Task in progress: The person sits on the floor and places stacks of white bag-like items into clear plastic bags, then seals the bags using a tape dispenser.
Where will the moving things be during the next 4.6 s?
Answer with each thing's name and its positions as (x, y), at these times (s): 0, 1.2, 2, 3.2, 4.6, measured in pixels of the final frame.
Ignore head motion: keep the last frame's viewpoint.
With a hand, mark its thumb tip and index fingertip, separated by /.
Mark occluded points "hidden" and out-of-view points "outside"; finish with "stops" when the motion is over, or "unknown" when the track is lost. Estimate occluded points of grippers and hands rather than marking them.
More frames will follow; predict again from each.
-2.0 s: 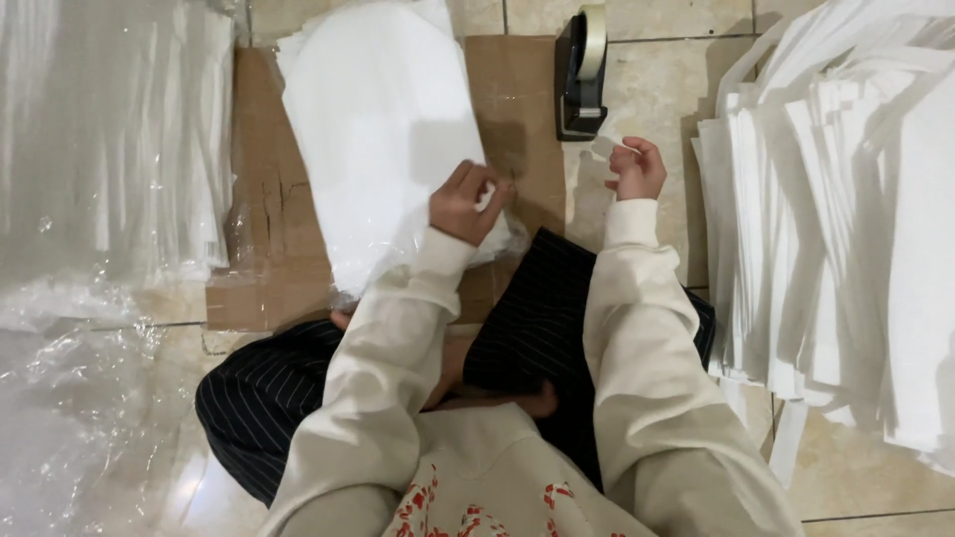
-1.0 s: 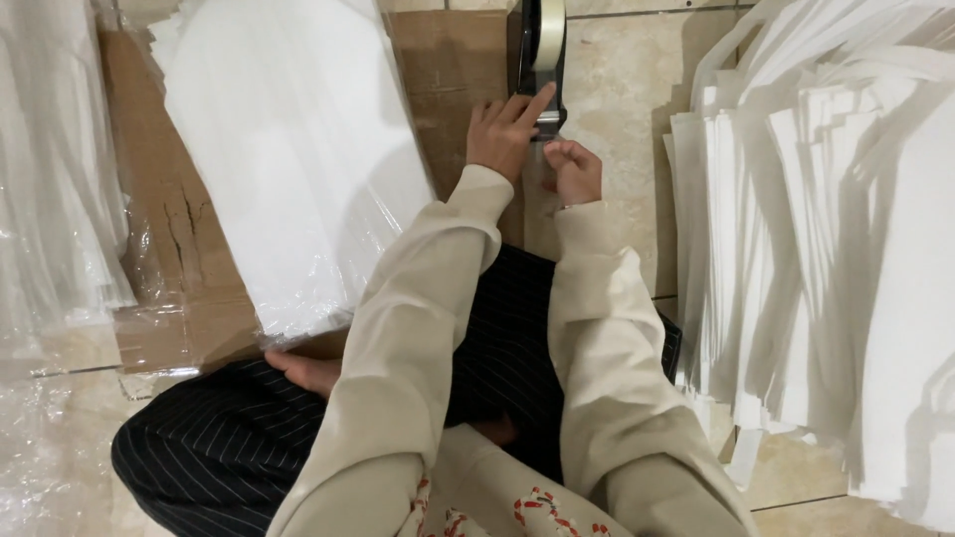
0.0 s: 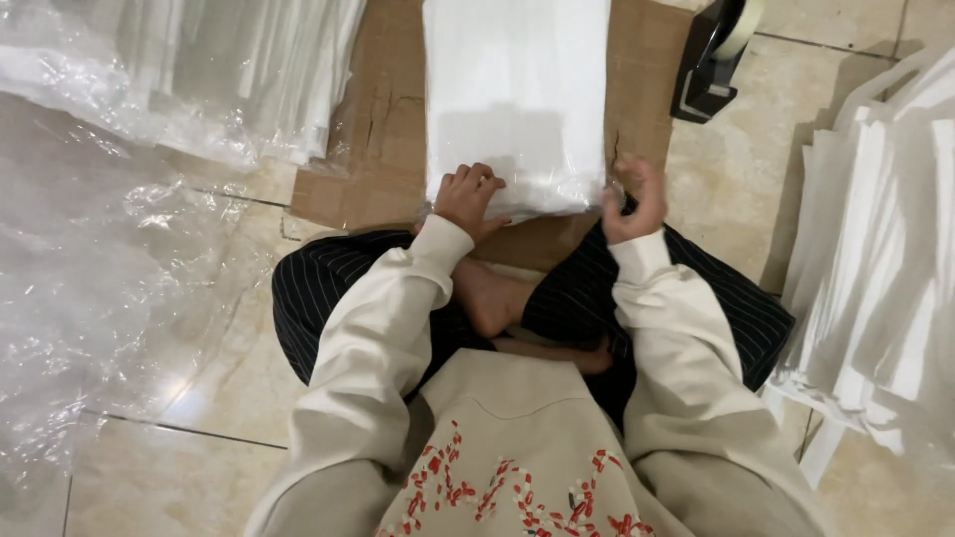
stack of white bags in clear plastic: (516, 97) (505, 76) (500, 78) (502, 84) (507, 73)
left hand: (513, 212)/(498, 185) (499, 174)/(489, 177) (500, 175)/(494, 174) (498, 174)/(493, 173) (493, 178)/(475, 144)
right hand: (607, 185)/(626, 161) (531, 177)/(545, 154) (549, 165)/(572, 146) (507, 189)/(537, 170) (587, 208)/(594, 181)

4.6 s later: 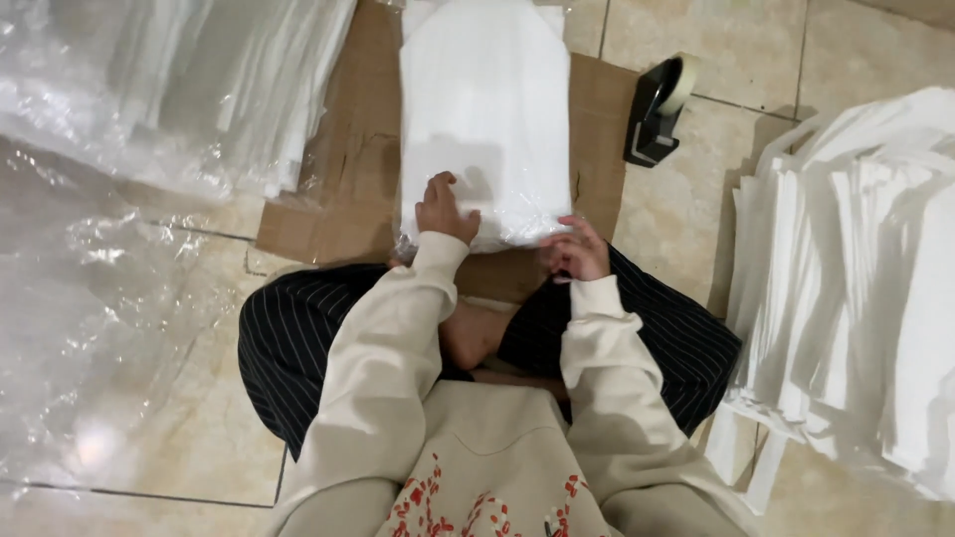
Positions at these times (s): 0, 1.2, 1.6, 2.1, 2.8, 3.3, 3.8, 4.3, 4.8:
stack of white bags in clear plastic: (485, 122) (490, 102) (490, 102) (490, 102) (491, 119) (491, 106) (487, 110) stops
left hand: (472, 217)/(456, 186) (641, 155)/(647, 133) (640, 154)/(645, 133) (615, 170)/(625, 134) (426, 229)/(411, 224) (426, 207)/(426, 215) (441, 210)/(435, 217) stops
right hand: (560, 245)/(564, 220) (677, 136)/(670, 138) (645, 172)/(641, 172) (656, 195)/(651, 193) (498, 216)/(514, 197) (502, 202)/(520, 173) (445, 209)/(447, 202) (429, 220)/(428, 216) (428, 223)/(430, 215)

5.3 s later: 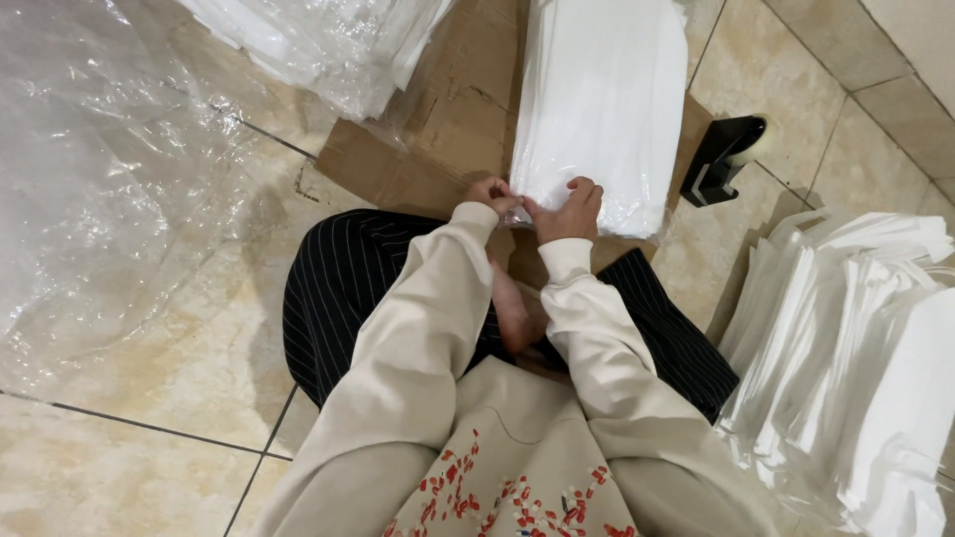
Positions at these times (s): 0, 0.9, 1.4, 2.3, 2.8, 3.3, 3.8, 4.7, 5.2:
stack of white bags in clear plastic: (600, 112) (598, 93) (604, 92) (612, 114) (608, 127) (600, 129) (647, 150) (601, 142) (596, 200)
left hand: (518, 199)/(509, 195) (518, 213)/(508, 201) (516, 216)/(506, 205) (530, 162)/(496, 165) (528, 149)/(494, 149) (513, 152)/(483, 152) (613, 173)/(582, 120) (526, 184)/(479, 165) (550, 220)/(496, 211)
right hand: (519, 199)/(570, 186) (513, 194)/(558, 154) (523, 178)/(553, 145) (676, 190)/(680, 195) (648, 211)/(633, 220) (643, 212)/(625, 222) (656, 208)/(712, 195) (621, 215)/(649, 220) (615, 249)/(604, 254)

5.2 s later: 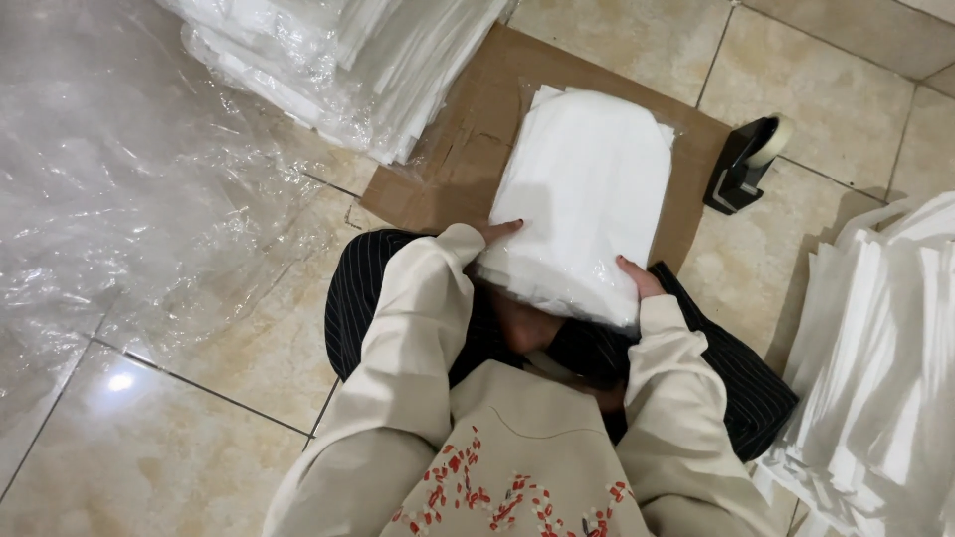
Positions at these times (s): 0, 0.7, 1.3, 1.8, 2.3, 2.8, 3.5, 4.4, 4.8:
stack of white bags in clear plastic: (579, 206) (474, 305) (381, 260) (446, 187) (265, 182) stops
crinkled clear plastic bag: (134, 172) (134, 172) (134, 172) (134, 172) (134, 172) (334, 95) (321, 195) (188, 323) (188, 323)
left hand: (525, 221)/(493, 226) (376, 344)/(373, 365) (320, 339)/(316, 358) (423, 274)/(396, 286) (340, 171)/(275, 65) (426, 231)/(417, 219) (537, 347)/(491, 298) (432, 247)/(402, 204) (863, 355)/(901, 305)
right hand: (612, 253)/(612, 263) (527, 336)/(532, 330) (424, 274)/(453, 245) (538, 236)/(546, 212) (507, 280)/(511, 246) (468, 286)/(477, 237) (512, 306)/(504, 277) (416, 254)/(405, 224) (840, 327)/(872, 314)

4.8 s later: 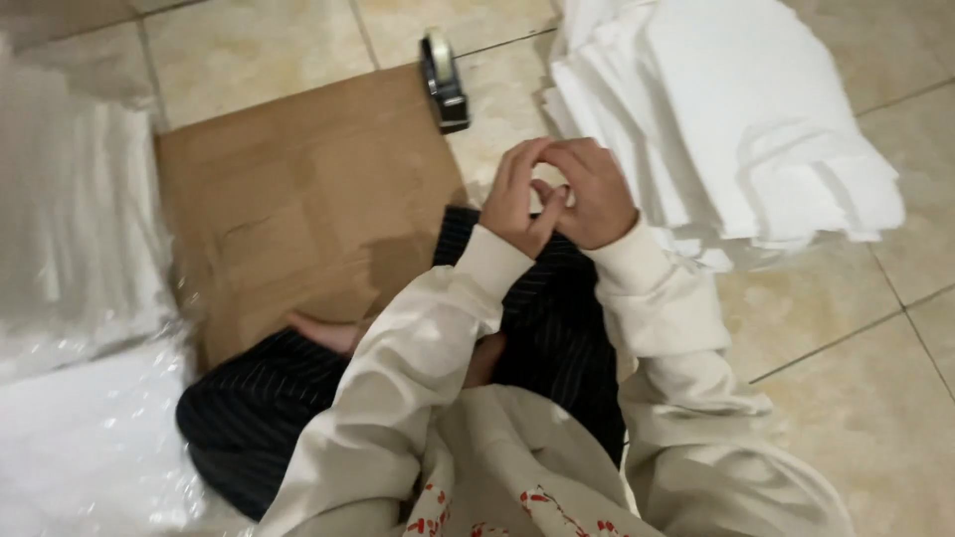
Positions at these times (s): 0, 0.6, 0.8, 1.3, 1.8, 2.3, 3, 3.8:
small bunch of white fabric bags: (761, 104) (761, 104) (748, 111) (788, 105) (747, 124) (671, 122) (253, 336) (400, 208)
left hand: (562, 189)/(545, 138) (690, 188)/(730, 155) (669, 187)/(689, 170) (669, 153)/(687, 152) (696, 229)/(700, 229) (584, 161)/(607, 155) (194, 215)/(225, 254) (230, 251)/(231, 249)
right hand: (533, 183)/(538, 158) (771, 238)/(811, 222) (767, 238)/(804, 220) (783, 255)/(732, 237) (715, 240)/(704, 240) (674, 236)/(643, 226) (404, 263)/(432, 236) (472, 215)/(486, 202)

